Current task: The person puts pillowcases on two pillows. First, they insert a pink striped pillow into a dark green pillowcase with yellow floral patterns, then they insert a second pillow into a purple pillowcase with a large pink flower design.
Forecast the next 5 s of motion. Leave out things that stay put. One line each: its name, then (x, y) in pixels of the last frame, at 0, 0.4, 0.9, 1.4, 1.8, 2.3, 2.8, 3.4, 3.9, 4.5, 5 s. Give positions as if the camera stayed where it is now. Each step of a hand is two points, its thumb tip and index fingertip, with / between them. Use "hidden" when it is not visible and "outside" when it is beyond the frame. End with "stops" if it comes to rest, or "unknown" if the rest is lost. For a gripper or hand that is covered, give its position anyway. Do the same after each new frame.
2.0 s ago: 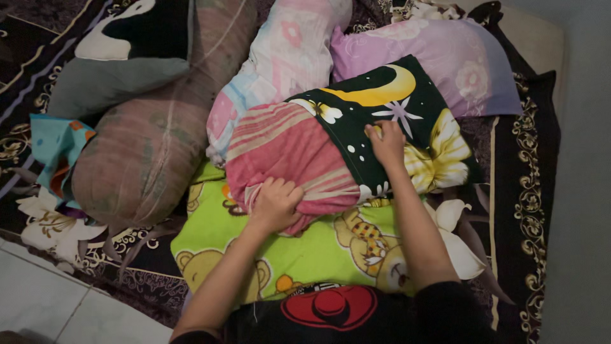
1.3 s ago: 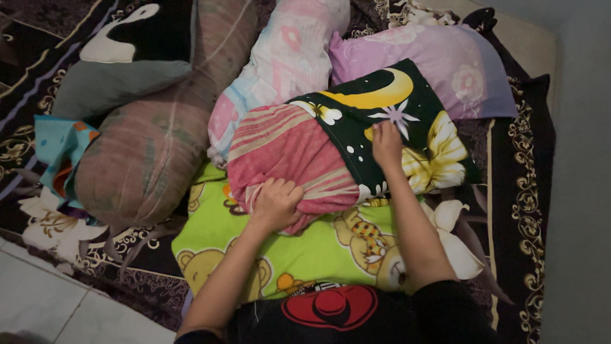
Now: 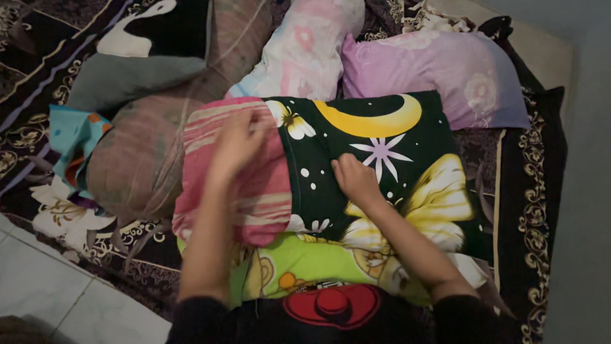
pink striped pillow: (246, 174) (250, 183) (237, 202) (233, 200) (238, 197) (242, 180) (239, 179) (239, 171) (240, 169) (235, 168) (235, 167)
dark green floral pillowcase: (382, 174) (380, 172) (367, 171) (363, 164) (374, 166) (370, 172) (370, 171) (368, 174) (376, 176) (366, 170) (366, 170)
left hand: (265, 129)/(254, 125) (262, 111)/(255, 112) (257, 130)/(253, 139) (257, 141)/(253, 151) (255, 148)/(247, 158) (246, 113)/(237, 118) (278, 166)/(265, 148) (275, 138)/(268, 137) (274, 141)/(265, 127) (278, 171)/(257, 166) (277, 171)/(259, 173)
right hand: (333, 164)/(343, 168) (336, 169)/(346, 172) (290, 94)/(295, 84) (287, 100)/(292, 99) (331, 79)/(341, 82) (335, 124)/(335, 119) (335, 124)/(336, 122) (338, 121)/(338, 114) (303, 196)/(310, 165) (311, 191)/(322, 185) (311, 189)/(323, 188)

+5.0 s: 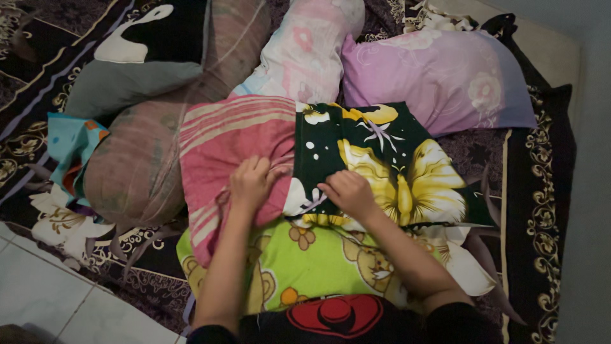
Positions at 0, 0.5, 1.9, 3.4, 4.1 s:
pink striped pillow: (243, 164) (254, 161) (252, 163) (150, 172) (177, 142)
dark green floral pillowcase: (374, 167) (389, 166) (386, 166) (378, 152) (308, 124)
left hand: (285, 169)/(267, 171) (281, 167)/(260, 169) (307, 188)/(294, 190) (210, 105)/(216, 94) (218, 148)/(216, 135)
right hand: (319, 186)/(331, 186) (344, 182)/(359, 189) (343, 183)/(357, 189) (387, 96)/(388, 69) (329, 149)/(337, 138)

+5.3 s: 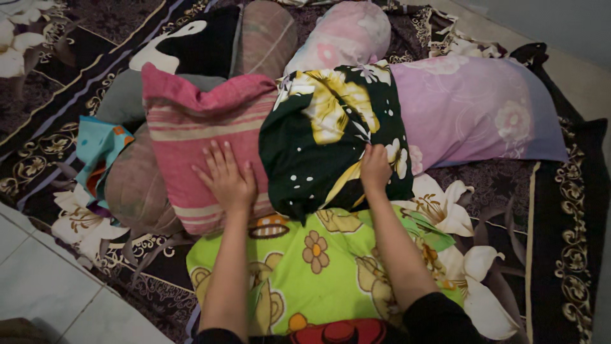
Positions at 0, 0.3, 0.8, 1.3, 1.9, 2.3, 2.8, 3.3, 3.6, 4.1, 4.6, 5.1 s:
dark green floral pillowcase: (336, 139) (335, 138) (332, 136) (331, 134) (332, 135) (331, 135) (330, 135) (331, 135) (330, 134) (330, 134) (339, 134) (349, 132)
right hand: (367, 146)/(373, 152) (366, 146)/(373, 151) (365, 146)/(372, 151) (283, 173)/(292, 145) stops

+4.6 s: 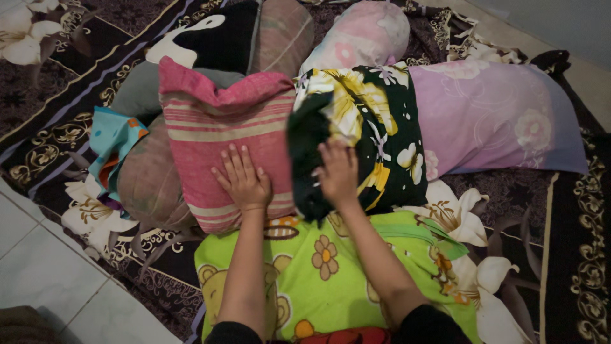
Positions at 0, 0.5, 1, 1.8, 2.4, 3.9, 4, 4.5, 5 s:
pink striped pillow: (229, 148) (239, 148) (240, 145) (252, 148) (254, 147) (260, 144) (259, 143) (261, 131) (260, 130)
dark green floral pillowcase: (358, 140) (367, 138) (370, 138) (381, 143) (383, 146) (375, 136) stops
left hand: (260, 166)/(243, 146) (262, 166)/(245, 146) (263, 167)/(246, 146) (264, 168)/(248, 147) (258, 158)/(240, 135) (198, 204)/(192, 203) (200, 205)/(194, 203) (226, 207)/(212, 195) (220, 212)/(210, 203)
right hand: (321, 167)/(327, 143) (357, 154)/(365, 138) (293, 131)/(302, 104) (341, 127)/(343, 115) (313, 185)/(322, 159) (269, 193)/(269, 169) (267, 180)/(270, 151) (271, 151)/(277, 121) (272, 157)/(278, 126)

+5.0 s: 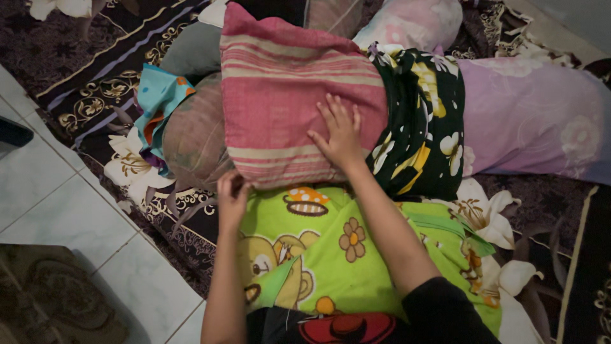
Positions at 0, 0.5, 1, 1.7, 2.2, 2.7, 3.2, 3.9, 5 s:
pink striped pillow: (301, 105) (300, 109) (299, 107) (300, 109) (292, 114) (292, 124) stops
dark green floral pillowcase: (418, 122) (418, 122) (418, 122) (418, 122) (419, 123) (421, 137) (422, 133) (416, 132) (424, 131)
left hand: (248, 183)/(239, 173) (212, 198)/(207, 191) (217, 186)/(208, 176) (232, 177)/(209, 168) (368, 150)/(354, 115) (365, 154)/(353, 125) (364, 153)/(352, 125) (359, 150)/(348, 115) (358, 152)/(348, 125)
right hand: (309, 134)/(320, 103) (309, 138)/(319, 107) (308, 139)/(319, 108) (307, 141)/(319, 110) (422, 140)/(417, 141) (401, 164)/(410, 167) (408, 160)/(411, 169) (431, 158)/(433, 167) (394, 158)/(408, 154)

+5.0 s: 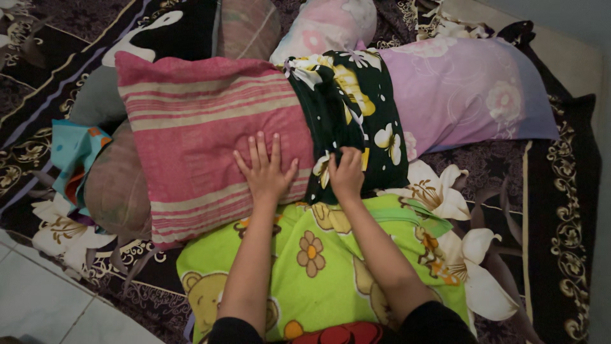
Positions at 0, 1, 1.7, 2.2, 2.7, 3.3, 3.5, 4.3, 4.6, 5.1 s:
pink striped pillow: (218, 143) (220, 142) (226, 146) (229, 145) (229, 150) (232, 152) (232, 151) (237, 172) (236, 187) (238, 192)
dark green floral pillowcase: (351, 124) (352, 121) (358, 127) (360, 127) (360, 131) (361, 129) (365, 130) (370, 119) (388, 119) (402, 131)
left hand: (294, 158)/(276, 135) (293, 160)/(277, 138) (294, 164)/(280, 142) (292, 164)/(279, 143) (292, 167)/(279, 148) (291, 100)/(276, 80) (298, 89)/(271, 75) (308, 137)/(288, 141) (320, 172)/(298, 180) (323, 182)/(301, 191)
right hand: (332, 155)/(343, 149) (345, 142)/(359, 136) (342, 107)/(341, 92) (341, 110)/(343, 95) (336, 111)/(343, 98) (335, 114)/(345, 104) (334, 111)/(348, 104) (374, 123)/(367, 128) (414, 121)/(419, 121) (345, 121)/(352, 112)

